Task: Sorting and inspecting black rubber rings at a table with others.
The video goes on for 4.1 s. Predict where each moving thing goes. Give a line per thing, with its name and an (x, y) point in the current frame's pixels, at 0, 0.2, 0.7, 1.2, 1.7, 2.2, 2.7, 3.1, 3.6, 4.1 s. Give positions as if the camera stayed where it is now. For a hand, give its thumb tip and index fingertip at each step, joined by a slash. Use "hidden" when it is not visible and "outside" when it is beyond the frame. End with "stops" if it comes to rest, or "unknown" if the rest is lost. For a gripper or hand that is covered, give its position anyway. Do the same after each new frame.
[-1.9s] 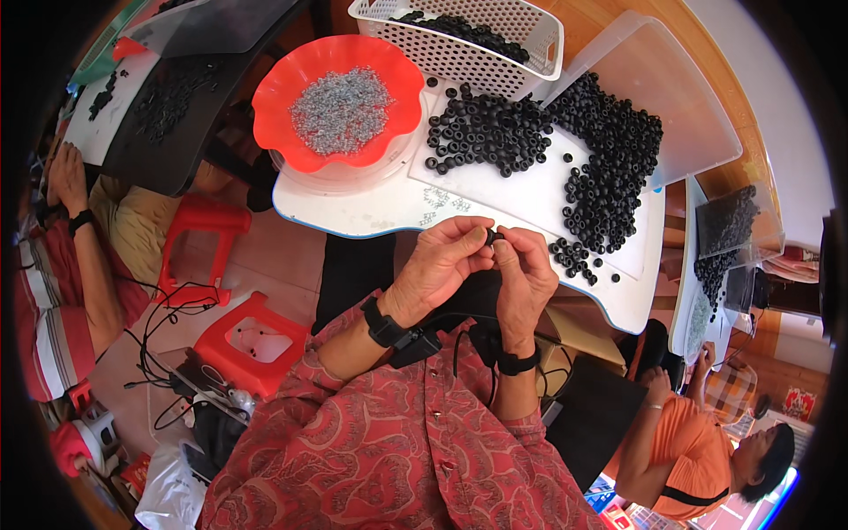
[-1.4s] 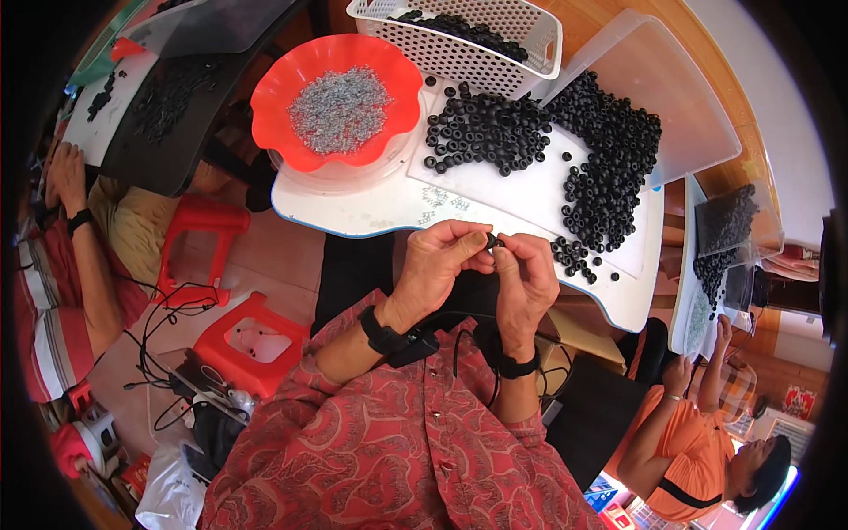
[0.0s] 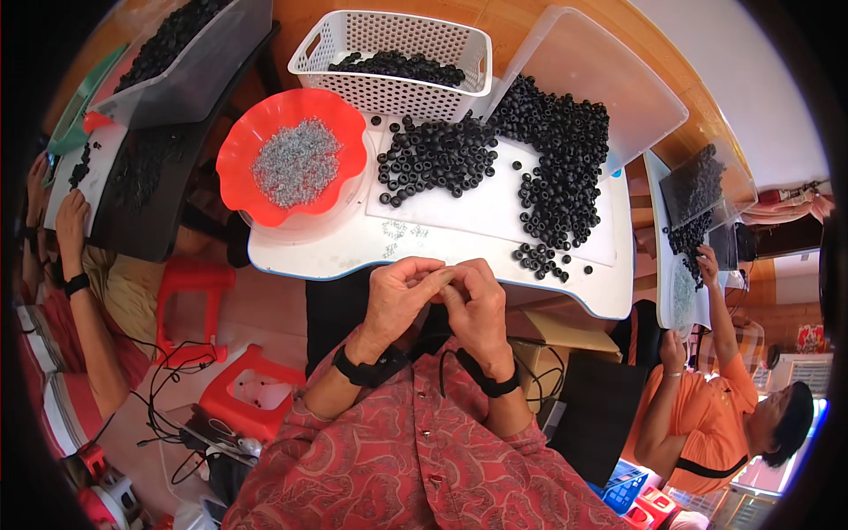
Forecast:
black rubber ring assembly: hidden hidden hidden (430, 264) (354, 182) (384, 129) hidden hidden hidden hidden
left hand: (443, 273)/(444, 264) (444, 276)/(445, 264) (432, 264)/(439, 260) (418, 253)/(444, 249) (345, 172)/(365, 177) (375, 124)/(391, 126) (411, 68)/(411, 66) (401, 201)/(408, 195) (363, 222)/(367, 215) (371, 224)/(375, 219)
right hand: (447, 284)/(447, 274) (445, 282)/(450, 275) (460, 269)/(459, 256) (463, 251)/(430, 243) (448, 260)/(440, 248) (439, 267)/(433, 257) (439, 274)/(437, 264) (469, 249)/(467, 240) (540, 168)/(533, 156) (540, 145)/(535, 123)

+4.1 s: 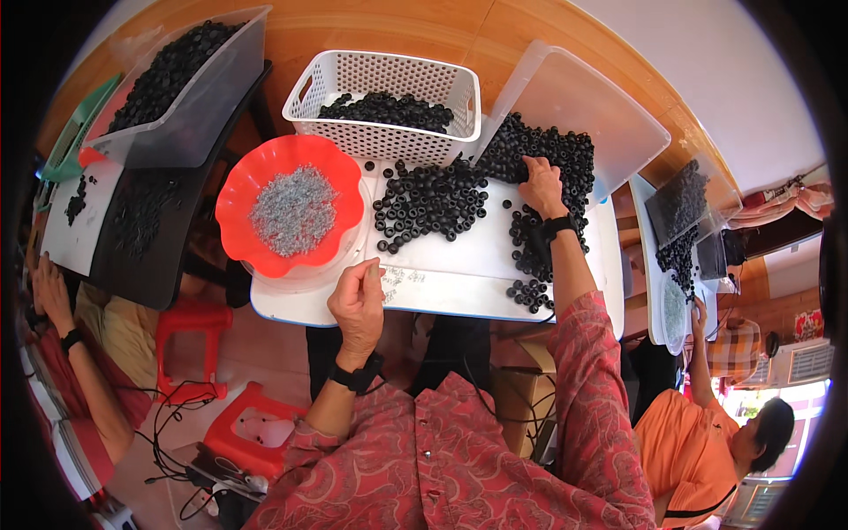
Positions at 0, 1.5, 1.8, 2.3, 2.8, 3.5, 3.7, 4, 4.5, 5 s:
left hand: (372, 269)/(376, 264) (493, 294)/(491, 279) stops
right hand: (530, 180)/(524, 158) (515, 223)/(500, 203) (510, 230)/(498, 211) (513, 228)/(506, 212) (499, 220)/(495, 209) (521, 213)/(508, 202) (520, 203)/(506, 191) (522, 207)/(506, 193) (518, 209)/(504, 203) (539, 198)/(527, 187)

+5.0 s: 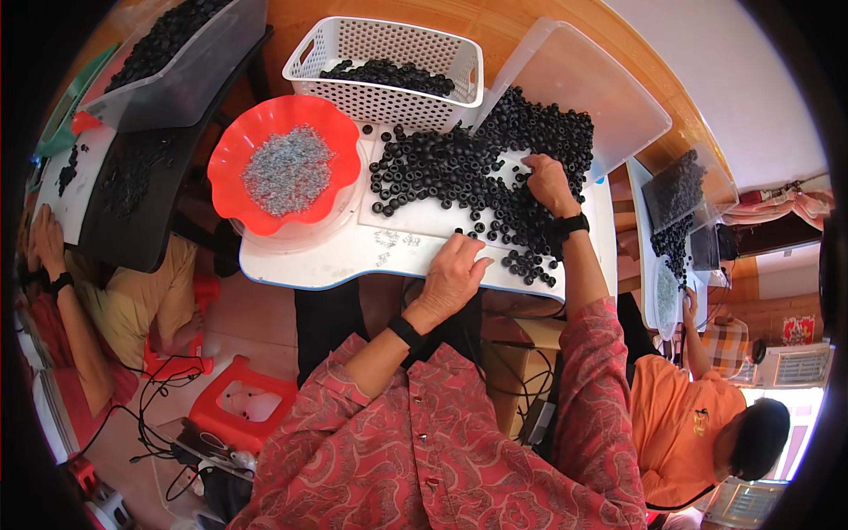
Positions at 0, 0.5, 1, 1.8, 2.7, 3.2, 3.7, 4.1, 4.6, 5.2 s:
black rubber ring: (458, 232) (458, 232) (458, 232) (458, 232) (458, 232) (458, 232) (457, 240) (442, 273) (410, 286) (408, 284)
left hand: (486, 260)/(482, 247) (486, 260)/(482, 246) (485, 259)/(481, 246) (483, 259)/(481, 246) (464, 244)/(464, 239) (446, 270)/(445, 264) (439, 291)/(439, 286) (427, 273)/(434, 264) (403, 280)/(408, 271) (399, 278)/(408, 272)
right hand: (535, 172)/(523, 160) (528, 176)/(511, 160) (515, 191)/(493, 179) (509, 187)/(491, 172) (527, 204)/(521, 194) (478, 258)/(479, 251) (459, 249)/(465, 237) (447, 280)/(451, 265) (432, 260)/(429, 250) (435, 250)/(434, 243)

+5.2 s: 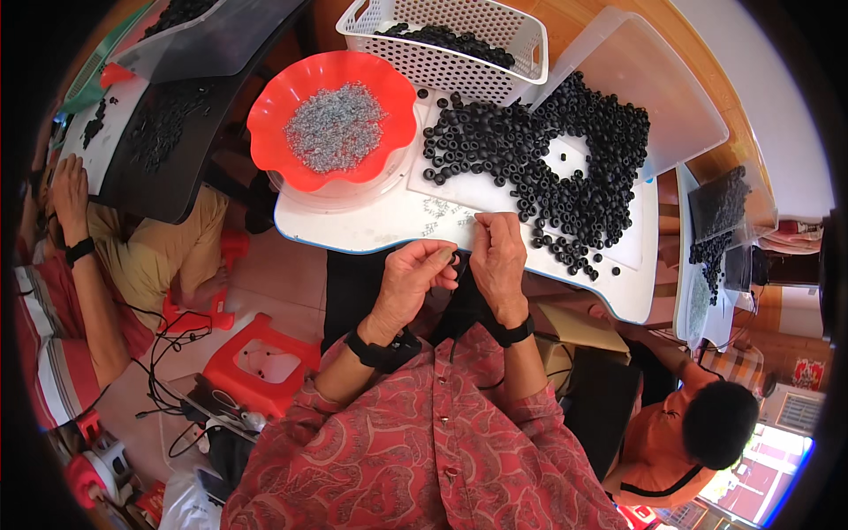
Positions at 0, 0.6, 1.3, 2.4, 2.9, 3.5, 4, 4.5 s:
black rubber ring: (454, 258) (450, 251) (457, 250) (480, 257) (481, 265) (484, 256) (473, 249) (472, 246)
left hand: (444, 251)/(453, 246) (436, 246)/(452, 237) (441, 248)/(454, 235) (467, 248)/(482, 244) (468, 257)/(486, 256) (472, 250)/(489, 247) (461, 241)/(479, 239) (461, 239)/(478, 236)
right hand: (484, 226)/(484, 219) (478, 224)/(478, 219) (471, 257)/(472, 251) (492, 260)/(491, 261) (489, 267)/(490, 268) (493, 258)/(492, 258) (516, 198)/(514, 191) (505, 220)/(506, 207)

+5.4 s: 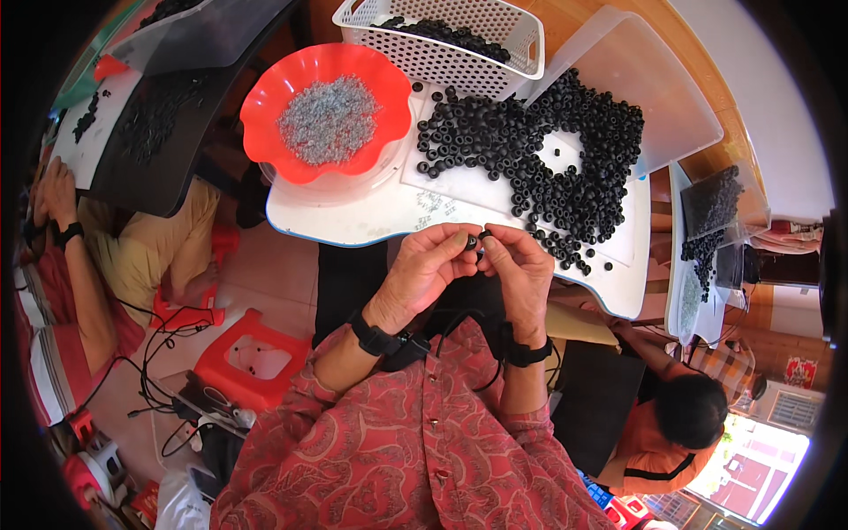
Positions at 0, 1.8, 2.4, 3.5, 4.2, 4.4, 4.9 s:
right hand: (489, 242)/(487, 228) (485, 246)/(486, 235) (485, 248)/(488, 238) (480, 254)/(486, 243) (474, 261)/(475, 249) (485, 256)/(490, 237) (452, 257)/(466, 227)

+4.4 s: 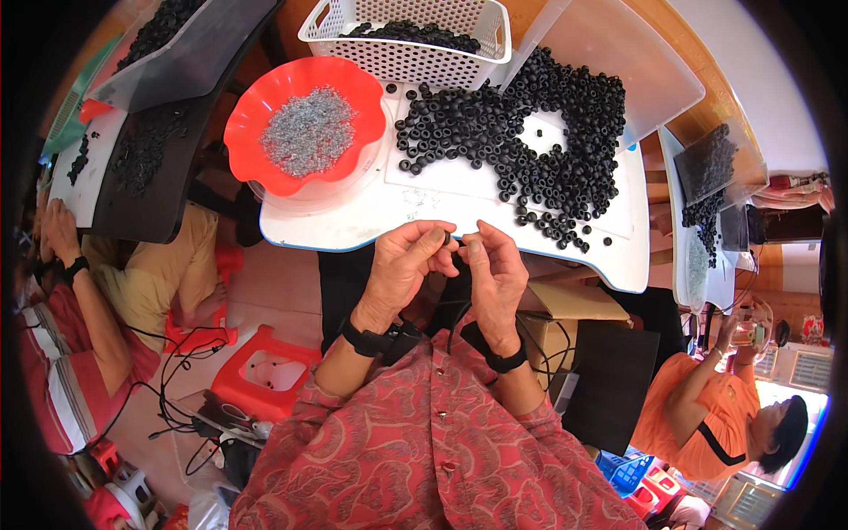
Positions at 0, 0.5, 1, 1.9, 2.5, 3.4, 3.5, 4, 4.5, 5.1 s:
black rubber ring: hidden hidden hidden hidden hidden (488, 180) (494, 182) (421, 210) (402, 231) (421, 227)
left hand: (436, 230)/(453, 225) (438, 234)/(458, 227) (442, 236)/(470, 231) (423, 10)/(430, 29) (492, 179)/(494, 176) (488, 182)/(491, 171) (495, 188)/(497, 177) (408, 210)/(421, 193) (393, 232)/(403, 216) (410, 226)/(421, 213)
right hand: (476, 244)/(480, 224) (441, 248)/(452, 217) (446, 260)/(467, 218) (470, 222)/(477, 210) (480, 219)/(488, 209) (489, 214)/(497, 206) (489, 214)/(497, 207) (489, 218)/(494, 211) (448, 213)/(450, 202) (453, 225)/(459, 222)

